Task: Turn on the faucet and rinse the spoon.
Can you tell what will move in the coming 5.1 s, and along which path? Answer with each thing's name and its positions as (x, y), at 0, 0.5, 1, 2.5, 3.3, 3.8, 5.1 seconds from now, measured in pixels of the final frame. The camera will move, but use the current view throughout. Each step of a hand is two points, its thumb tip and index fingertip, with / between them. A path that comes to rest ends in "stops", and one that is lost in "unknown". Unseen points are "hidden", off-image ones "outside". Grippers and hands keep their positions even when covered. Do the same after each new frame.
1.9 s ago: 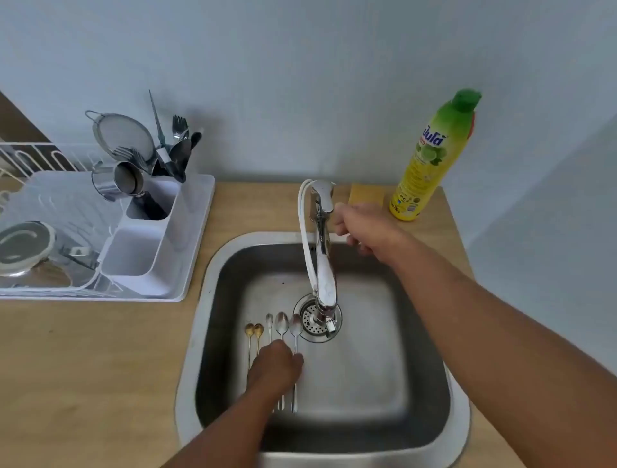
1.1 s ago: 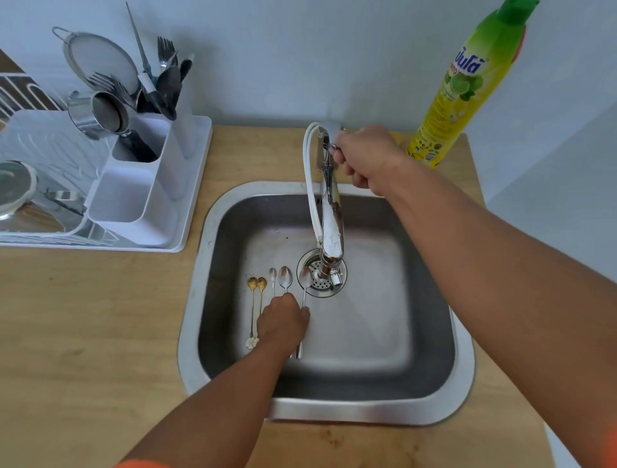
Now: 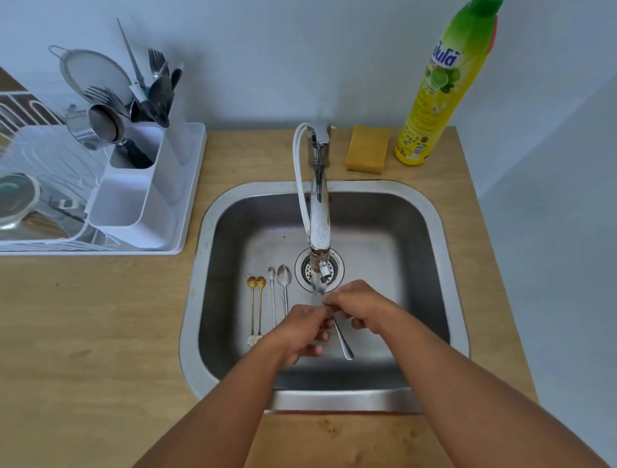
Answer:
silver spoon: (334, 318) (346, 323) (345, 324) (347, 316) (343, 306) stops
left hand: (330, 308)/(336, 320) (329, 286)/(318, 290) (318, 297)/(315, 291) (309, 283)/(321, 286) (306, 268)/(317, 280) (325, 275)/(322, 289) (312, 276)/(316, 286)
right hand: (327, 304)/(327, 305) (333, 306)/(338, 316) (331, 306)/(338, 320) (333, 302)/(335, 311) (335, 297)/(338, 307) (336, 303)/(341, 313) (336, 299)/(338, 306)

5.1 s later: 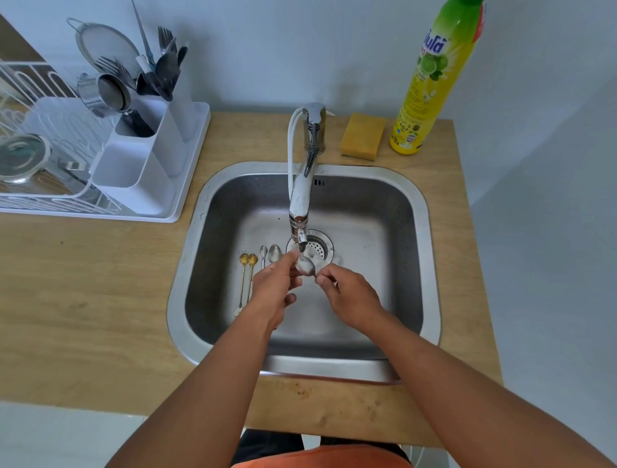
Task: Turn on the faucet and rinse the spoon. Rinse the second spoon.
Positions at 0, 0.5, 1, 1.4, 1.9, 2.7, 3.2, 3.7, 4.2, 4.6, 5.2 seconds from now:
silver spoon: (326, 286) (318, 287) (302, 273) (297, 269) (305, 264) (328, 269) (334, 285) (334, 288) stops
silver spoon: (275, 265) (275, 265) (275, 265) (275, 265) (275, 265) (275, 265) (275, 265) (281, 256) (303, 257) (315, 270) (331, 267)
left hand: (298, 252)/(301, 263) (289, 267)/(296, 272) (295, 285)/(298, 300) (293, 265)/(301, 275) (296, 272)/(303, 280) (297, 289)/(297, 299) (274, 281)/(270, 294) (274, 286)/(269, 294) (303, 285)/(304, 297) (314, 288)/(315, 298) (292, 252)/(299, 261)
right hand: (320, 276)/(321, 283) (312, 269)/(308, 274) (307, 258)/(306, 262) (302, 266)/(301, 262) (314, 248)/(309, 250) (329, 258)/(328, 261) (336, 280)/(334, 284) (335, 281)/(339, 285) (309, 273)/(312, 282) (309, 276)/(311, 279) (317, 274)/(321, 285)

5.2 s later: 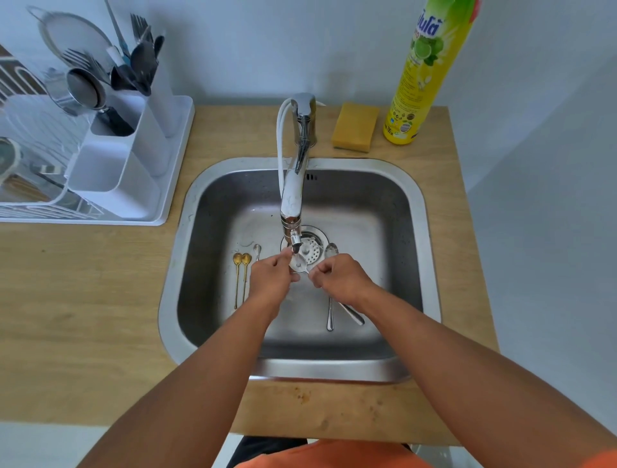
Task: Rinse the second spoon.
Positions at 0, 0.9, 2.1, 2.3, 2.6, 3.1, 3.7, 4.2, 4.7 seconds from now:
silver spoon: (327, 289) (325, 288) (321, 288) (321, 291) (323, 285) (322, 289) (326, 289) (321, 285) (297, 276)
left hand: (286, 251)/(294, 260) (289, 252)/(300, 258) (304, 256)/(302, 258) (305, 247)/(298, 260) (288, 247)/(296, 260) (296, 247)/(300, 263) (298, 257)/(298, 268) (283, 240)/(289, 251) (299, 286)/(305, 293)
right hand: (313, 272)/(317, 283) (311, 273)/(312, 280) (314, 269)/(313, 283) (309, 272)/(310, 285) (313, 270)/(314, 284) (313, 274)/(314, 289) (314, 277)/(314, 288) (311, 267)/(308, 276) (298, 253)/(294, 260)

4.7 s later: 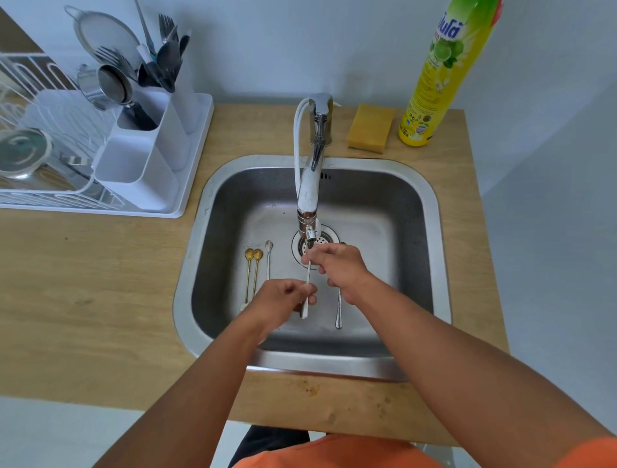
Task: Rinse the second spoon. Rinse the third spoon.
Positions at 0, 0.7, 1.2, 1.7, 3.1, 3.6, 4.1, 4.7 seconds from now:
silver spoon: (308, 272) (306, 274) (354, 276) (352, 286) stops
long thin silver spoon: (268, 278) (268, 278) (268, 278) (268, 280) (324, 292) (339, 296) stops
left hand: (310, 283)/(316, 290) (306, 283)/(308, 289) (279, 273)/(275, 270) (269, 274)/(267, 281) (300, 261)/(302, 270) (303, 255)/(308, 261) (316, 248)/(314, 258) (305, 254)/(316, 260)
right hand: (309, 250)/(306, 257) (313, 257)/(306, 262) (356, 264)/(352, 269) (359, 266)/(359, 273) (313, 271)/(315, 279) (320, 274)/(324, 284) (322, 270)/(326, 283) (320, 274)/(318, 282)

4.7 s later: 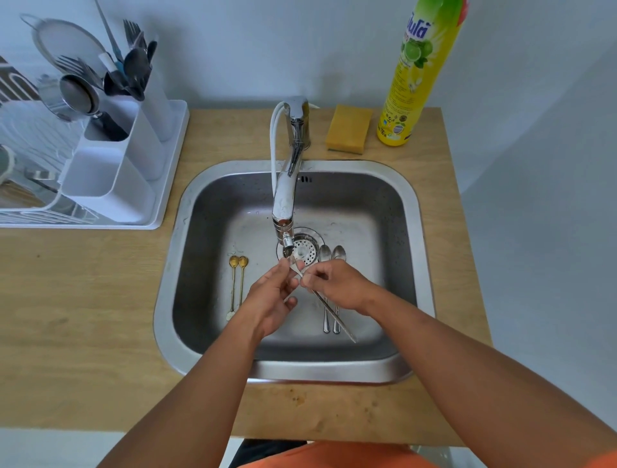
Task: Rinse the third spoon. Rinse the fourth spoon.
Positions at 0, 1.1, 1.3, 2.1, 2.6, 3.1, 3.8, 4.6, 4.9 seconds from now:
long thin silver spoon: (323, 300) (320, 292) (318, 291) (298, 288) (296, 266) (289, 274) (289, 267) (305, 276) (341, 280)
left hand: (288, 260)/(300, 264) (297, 252)/(296, 254) (287, 245)/(294, 250) (273, 245)/(276, 243) (292, 284)/(298, 295) (291, 258)/(296, 278) (293, 275)/(292, 283) (294, 299)/(301, 307) (260, 286)/(261, 289)
right hand: (304, 279)/(303, 287) (307, 272)/(303, 283) (305, 269)/(301, 280) (290, 263)/(289, 274) (302, 239)/(298, 245) (299, 253)/(295, 255) (303, 251)/(295, 251) (308, 258)/(308, 261) (342, 263)/(342, 270)

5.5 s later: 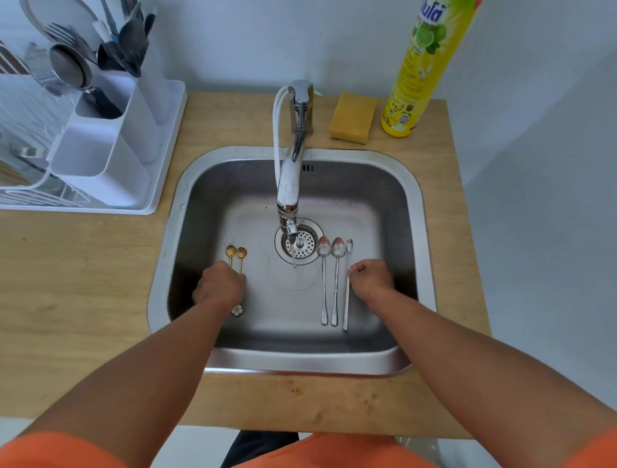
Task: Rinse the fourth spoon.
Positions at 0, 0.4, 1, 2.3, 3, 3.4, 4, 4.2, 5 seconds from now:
gold spoon with flower handle: (239, 281) (243, 283) (270, 281) (308, 290) (314, 286) (312, 283) (309, 286) (312, 282) (312, 274)
left hand: (238, 277)/(231, 284) (239, 278)/(233, 287) (266, 279)/(264, 296) (298, 258)/(292, 258) (295, 257)/(294, 256) (286, 244)/(292, 251) (280, 242)/(290, 255) (286, 253)/(296, 254) (290, 252)/(293, 250)
right hand: (355, 273)/(347, 277) (356, 271)/(349, 276) (350, 270)/(354, 272) (299, 271)/(301, 279) (302, 267)/(301, 275) (301, 262)/(298, 271) (298, 266)/(297, 276) (301, 261)/(300, 272) (300, 255)/(298, 264)

